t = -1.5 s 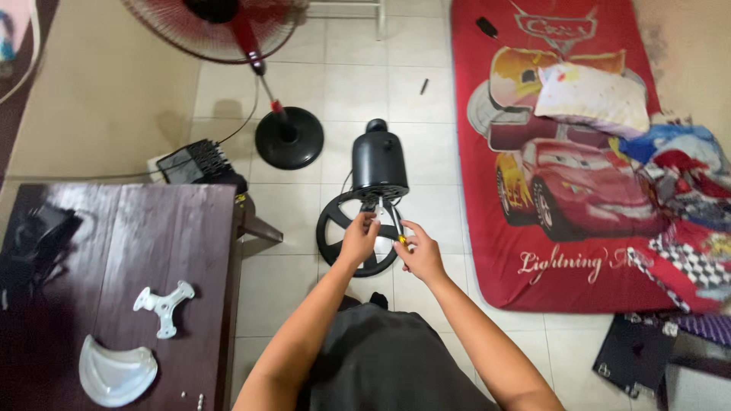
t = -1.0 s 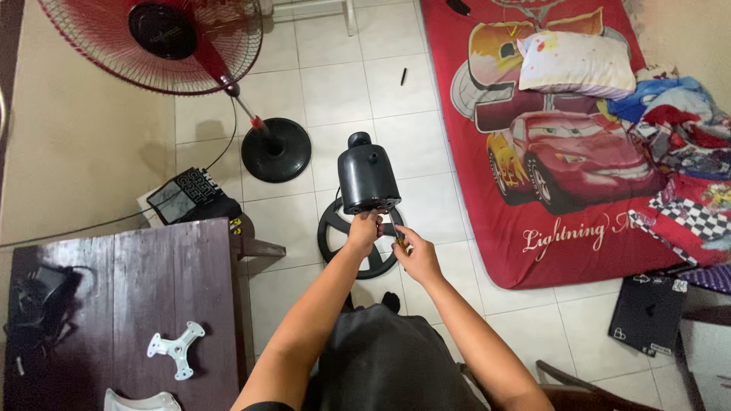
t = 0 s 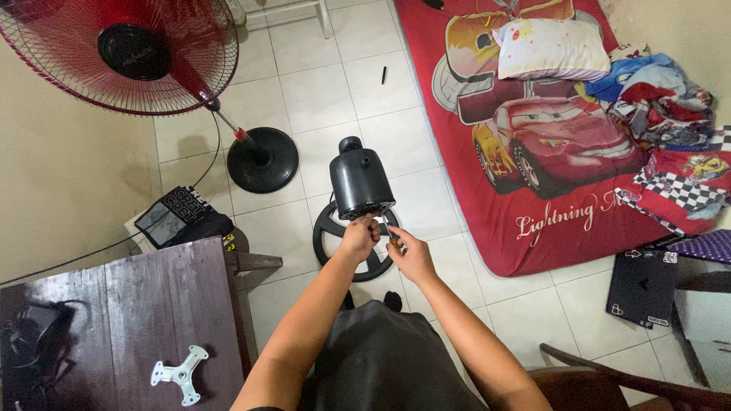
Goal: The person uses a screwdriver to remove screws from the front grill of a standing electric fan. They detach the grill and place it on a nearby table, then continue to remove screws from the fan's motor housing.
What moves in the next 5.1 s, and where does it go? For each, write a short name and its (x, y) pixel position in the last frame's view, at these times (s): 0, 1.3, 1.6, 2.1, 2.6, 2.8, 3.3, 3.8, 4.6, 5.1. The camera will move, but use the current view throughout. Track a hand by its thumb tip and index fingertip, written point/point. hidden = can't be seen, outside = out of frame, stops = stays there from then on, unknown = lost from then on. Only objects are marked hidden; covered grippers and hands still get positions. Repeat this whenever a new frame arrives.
right hand: (388, 246)/(389, 227) (390, 235)/(393, 249) (391, 233)/(389, 245) (388, 241)/(392, 244) (390, 240)/(389, 248) (388, 243)/(392, 246) stops

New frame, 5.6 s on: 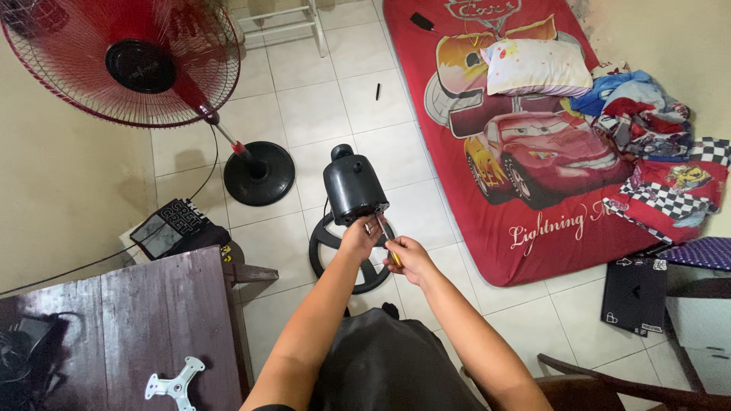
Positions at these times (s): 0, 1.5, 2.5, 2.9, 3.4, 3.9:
yellow and black screwdriver: (391, 248) (390, 248) (392, 241) (390, 247) (396, 247) (408, 258)
left hand: (370, 217)/(376, 213) (370, 218)/(374, 214) (372, 218)/(376, 216) (372, 219)/(375, 217) (376, 221)/(377, 221) (380, 241)/(381, 241)
right hand: (389, 243)/(391, 248) (388, 244)/(390, 250) (385, 248)/(390, 249) (391, 246)/(388, 254) (391, 251)/(394, 254) (414, 267)/(417, 270)

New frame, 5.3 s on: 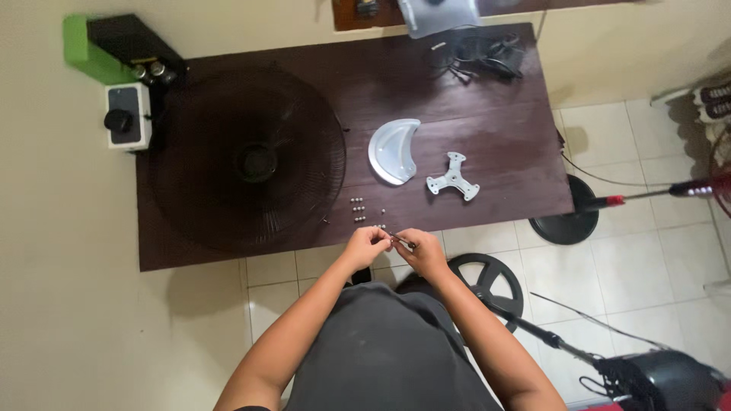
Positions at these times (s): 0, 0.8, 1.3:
yellow and black screwdriver: (404, 242) (374, 199) (375, 200)
small metal screw: (388, 234) (358, 217) (358, 216)
left hand: (388, 241)/(389, 244) (352, 212)/(357, 208) (350, 215)/(355, 211)
right hand: (395, 244)/(395, 237) (372, 204)/(373, 200) (372, 203)/(374, 201)

